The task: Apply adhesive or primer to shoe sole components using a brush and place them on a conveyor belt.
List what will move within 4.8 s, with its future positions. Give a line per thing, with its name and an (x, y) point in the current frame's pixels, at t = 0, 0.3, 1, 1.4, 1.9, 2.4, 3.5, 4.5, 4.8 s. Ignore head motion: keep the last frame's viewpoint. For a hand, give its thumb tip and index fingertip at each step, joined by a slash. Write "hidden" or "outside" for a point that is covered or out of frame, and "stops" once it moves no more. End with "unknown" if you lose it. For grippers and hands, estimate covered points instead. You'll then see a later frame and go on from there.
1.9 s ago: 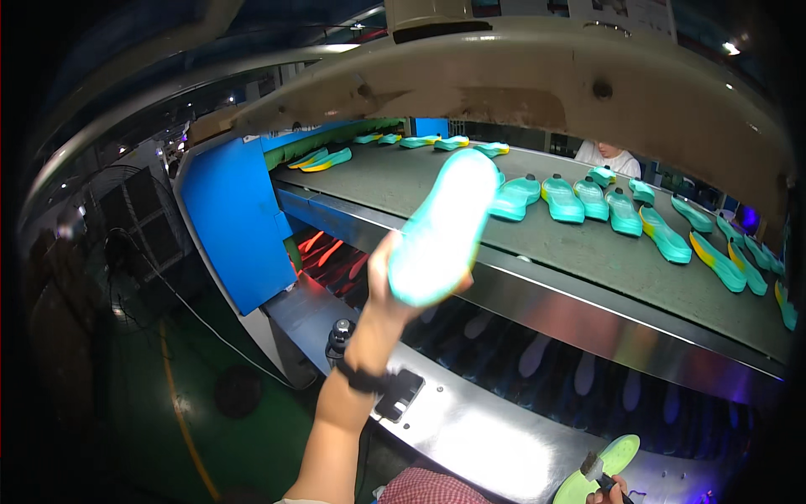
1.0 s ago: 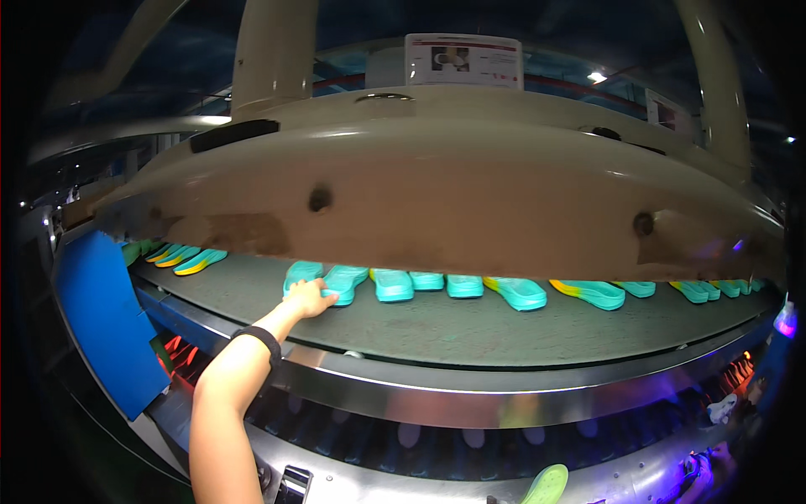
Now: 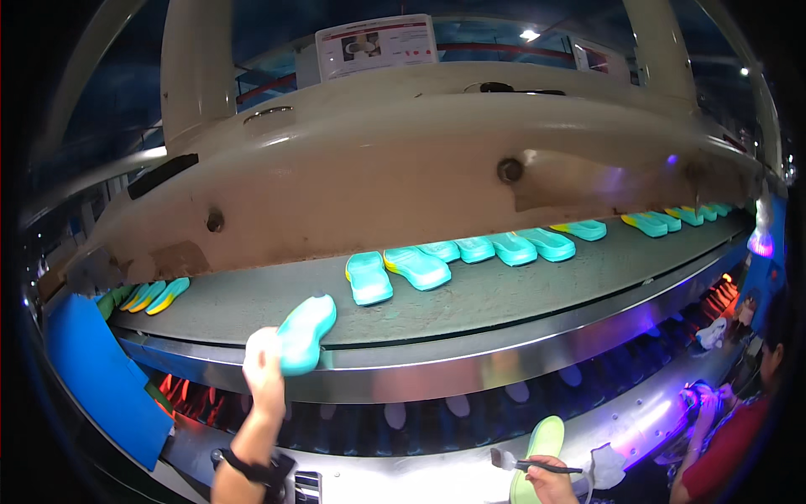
teal and yellow shoe sole: (304, 334) (299, 433) (451, 502) (422, 487) (444, 493) (414, 479) (397, 473) (435, 454) (482, 470)
black-handled glue brush: (534, 465) (530, 474) (483, 468) outside (486, 481) outside outside outside outside
left hand: (278, 350)/(278, 342) (287, 473)/(325, 451) (405, 484)/(461, 475) (379, 474)/(429, 465) (392, 477)/(443, 465) (361, 472)/(428, 458) (360, 460)/(412, 454) (395, 487)/(445, 463) (439, 491)/(466, 477)
right hand: (530, 472)/(528, 462) (528, 480)/(525, 469) (475, 472)/(471, 462) outside outside/(461, 494) outside outside outside outside

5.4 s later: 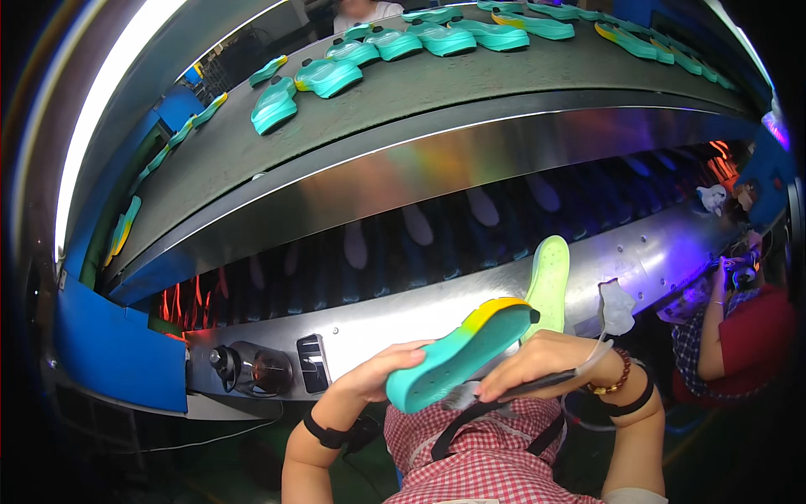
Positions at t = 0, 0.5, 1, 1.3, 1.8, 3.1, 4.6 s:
teal and yellow shoe sole: (461, 354) (440, 338) (434, 341) (414, 335) (391, 325) (463, 295) (460, 310)
black-handled glue brush: (514, 389) (515, 356) (487, 349) (502, 378) (504, 396) (510, 377) (521, 297)
left hand: (423, 348)/(452, 342) (362, 335)/(405, 333) (379, 316)/(441, 302) (353, 317)/(415, 293) (326, 318)/(387, 283) (396, 307)/(441, 297) (428, 318)/(459, 305)
right hand: (512, 402)/(493, 396) (511, 371)/(499, 359) (474, 359)/(468, 343) (487, 392)/(476, 377) (494, 411)/(479, 404) (503, 391)/(490, 382) (512, 304)/(505, 292)

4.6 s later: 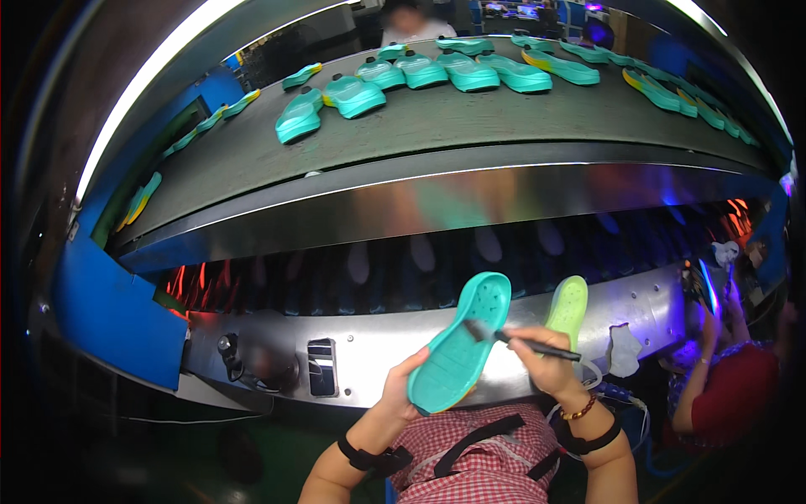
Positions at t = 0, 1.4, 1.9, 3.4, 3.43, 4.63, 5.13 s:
teal and yellow shoe sole: (461, 344) (157, 182) stops
teal and yellow shoe sole: (298, 115) (286, 138) (338, 352) (464, 344) (457, 345) (495, 356) (490, 354)
black-handled glue brush: (521, 341) (552, 348) (556, 346) (510, 383) (511, 392) (546, 345) (556, 358)
left hand: (428, 349)/(461, 339) (286, 161)/(275, 154) (300, 357)/(354, 336) (417, 330)/(469, 320) (414, 330)/(467, 320) (437, 333)/(488, 319) (432, 330)/(483, 313)
right hand: (511, 347)/(507, 334) (545, 358)/(541, 346) (555, 352)/(555, 338) (500, 385)/(495, 372) (505, 391)/(498, 379) (528, 362)/(520, 345) (531, 384)/(519, 368)

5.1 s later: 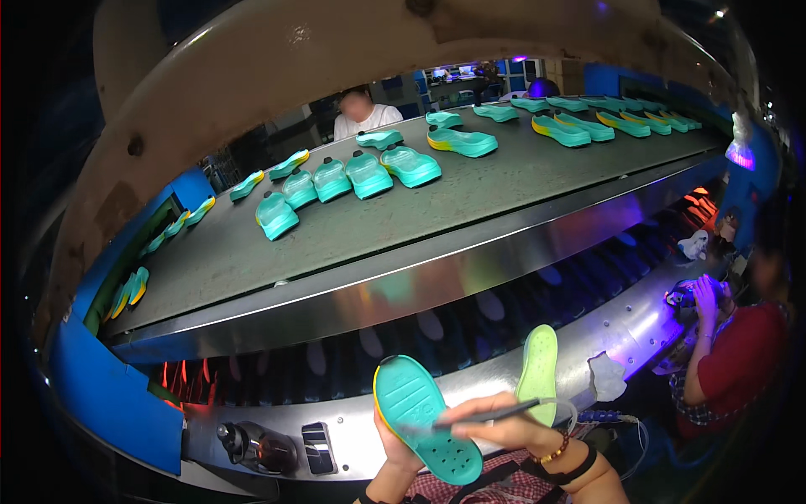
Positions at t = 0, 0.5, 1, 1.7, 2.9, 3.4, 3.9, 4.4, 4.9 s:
teal and yellow shoe sole: (424, 420) (420, 416) (409, 408) (385, 400) (422, 372) (469, 368) (497, 406) (479, 405) (462, 403)
black-handled glue brush: (476, 417) (471, 455) (479, 440) (513, 422) (497, 417) (512, 434) (532, 432) (543, 417) (546, 428)
left hand: (374, 405)/(416, 385) (371, 402)/(423, 385) (351, 409)/(413, 381) (323, 410)/(386, 373) (389, 420)/(425, 382) (425, 407)/(454, 381) (461, 414)/(485, 404) (433, 406)/(462, 405) (408, 408)/(439, 405)
right hand: (454, 442)/(440, 429) (458, 458)/(444, 447) (475, 444)/(464, 433) (495, 444)/(485, 432) (497, 424)/(486, 415) (509, 451)/(492, 442) (530, 444)/(512, 441) (541, 433)/(525, 428) (539, 432)/(524, 426)

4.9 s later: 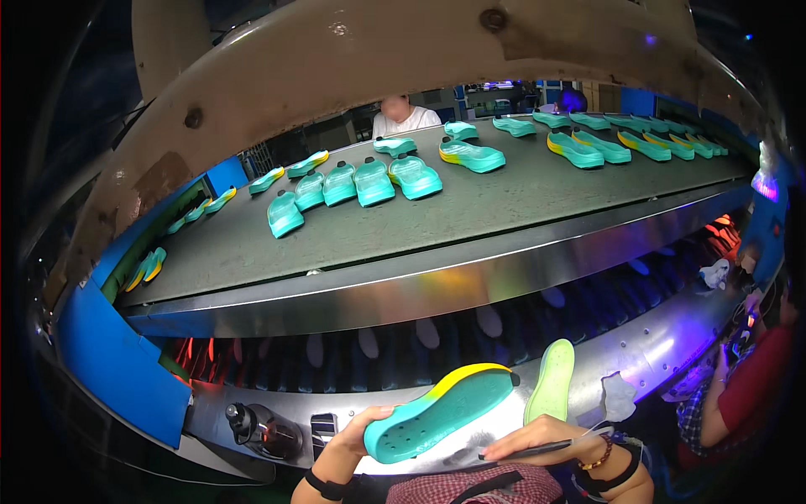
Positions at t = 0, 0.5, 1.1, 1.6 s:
teal and yellow shoe sole: (440, 413) (418, 402) (419, 415) (413, 401)
black-handled glue brush: (514, 454) (519, 447) (497, 473) (498, 456)
left hand: (385, 411)/(418, 412) (367, 383)/(420, 376) (364, 401)/(423, 382) (356, 397)/(415, 369)
right hand: (507, 456)/(491, 447) (506, 459)/(497, 443) (488, 473)/(481, 462) (491, 462)/(482, 450)

